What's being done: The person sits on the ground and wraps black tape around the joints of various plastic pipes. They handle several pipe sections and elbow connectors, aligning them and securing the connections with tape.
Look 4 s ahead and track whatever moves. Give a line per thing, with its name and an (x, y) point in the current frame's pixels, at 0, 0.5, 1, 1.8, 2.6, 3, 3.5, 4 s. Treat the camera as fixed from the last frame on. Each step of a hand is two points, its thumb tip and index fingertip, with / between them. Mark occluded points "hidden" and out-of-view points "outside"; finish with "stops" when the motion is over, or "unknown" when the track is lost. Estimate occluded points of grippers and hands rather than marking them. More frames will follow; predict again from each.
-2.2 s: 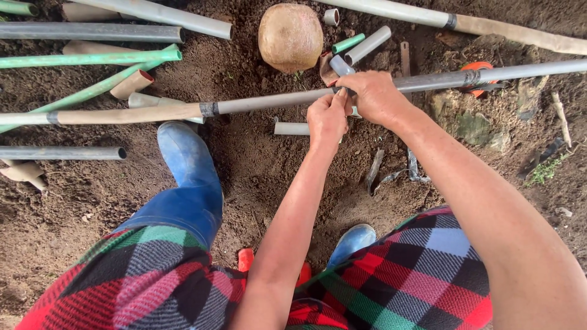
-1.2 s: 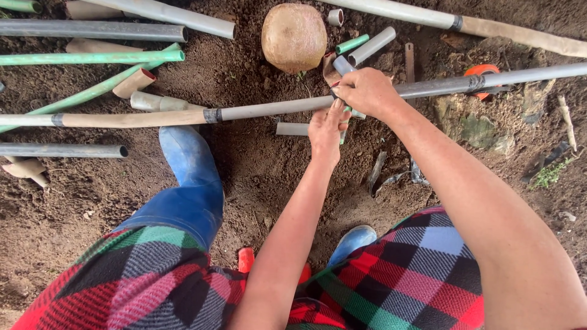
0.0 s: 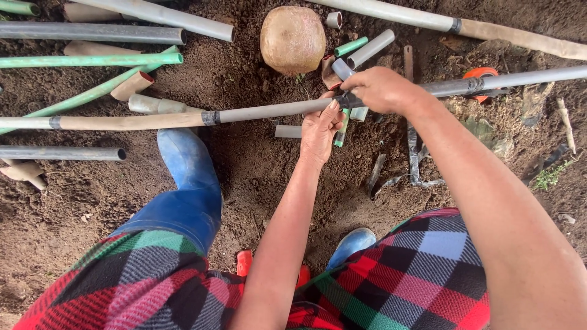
long joined gray pipe: (316, 105) (316, 104) (324, 105) (321, 121) (324, 111) (316, 105) (319, 120) (322, 122)
saw blade with black wrapped handle: (412, 126) (412, 126) (412, 126) (412, 126) (393, 198) (373, 187) (361, 186) (428, 187)
black tape strip: (348, 100) (341, 101) (348, 100) (352, 115) (353, 101) (343, 97) (347, 104) (348, 114)
left hand: (337, 102)/(333, 92) (337, 101)/(334, 92) (339, 103)/(337, 101) (326, 124)/(317, 120) (359, 92)/(349, 79) (349, 81)/(341, 73) (353, 88)/(349, 83) (351, 93)/(352, 89)
right hand: (360, 88)/(345, 88) (351, 89)/(350, 94) (431, 92)/(436, 92) (405, 164)/(412, 157) (355, 235)/(353, 220) (357, 221)/(354, 208) (349, 216)/(353, 195) (390, 208)/(391, 194)

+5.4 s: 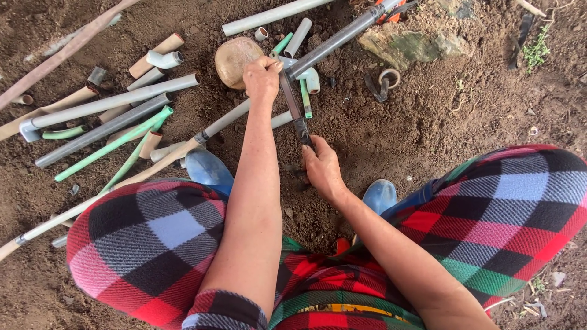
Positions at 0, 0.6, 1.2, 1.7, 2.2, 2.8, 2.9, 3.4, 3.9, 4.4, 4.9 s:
saw blade with black wrapped handle: (295, 112) (290, 98) (264, 166) (374, 117) stops
black tape strip: (283, 75) (280, 77) (277, 80) (277, 80) (279, 80) (278, 76) (272, 72) (267, 59) (280, 73) (284, 77) (287, 80)
left hand: (281, 64)/(281, 65) (285, 62)/(283, 65) (254, 30)/(259, 35) (300, 108)/(299, 102) (261, 66)/(256, 78) (270, 65)/(266, 60) (269, 60)/(264, 53) (266, 47)/(254, 32) (275, 60)/(269, 50) (275, 74)/(280, 79) (293, 90)/(295, 94)
right hand: (305, 148)/(304, 139) (304, 131)/(301, 122) (284, 180)/(282, 170) (352, 133)/(371, 128) (309, 83)/(300, 73) (295, 85)/(282, 68) (294, 88)/(281, 73) (283, 92)/(289, 81) (289, 83)/(277, 70) (292, 91)/(287, 86) (290, 87)/(279, 84)

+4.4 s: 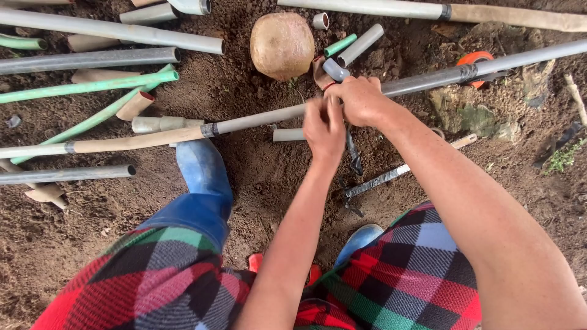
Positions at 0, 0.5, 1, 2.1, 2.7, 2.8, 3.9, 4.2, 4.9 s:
left hand: (327, 98)/(329, 104) (335, 115)/(333, 118) (338, 119)/(335, 121) (343, 106)/(349, 112) (321, 75)/(331, 84) (332, 80)/(339, 96) (333, 105)/(326, 88) (333, 107)/(332, 94) (329, 96)/(334, 105)
right hand: (332, 114)/(329, 106) (335, 114)/(323, 101) (347, 110)/(329, 98) (344, 107)/(325, 94) (334, 100)/(331, 98) (332, 99)/(328, 98) (329, 90)/(331, 89) (342, 90)/(334, 88) (349, 102)/(330, 93)

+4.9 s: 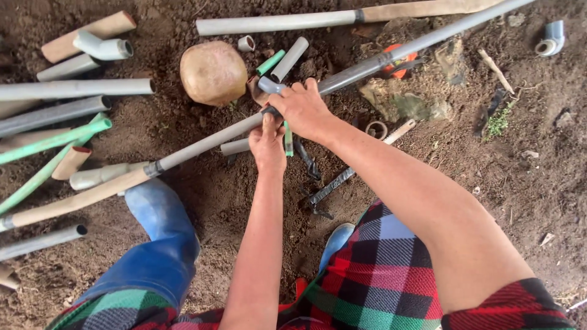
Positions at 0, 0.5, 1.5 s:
long joined gray pipe: (252, 121) (252, 116) (246, 88)
black tape strip: (271, 110) (274, 105) (282, 81)
left hand: (267, 111)/(275, 119) (266, 108)/(270, 116) (275, 86)/(275, 82)
right hand: (289, 113)/(269, 108) (297, 103)/(294, 100) (302, 75)/(300, 86)

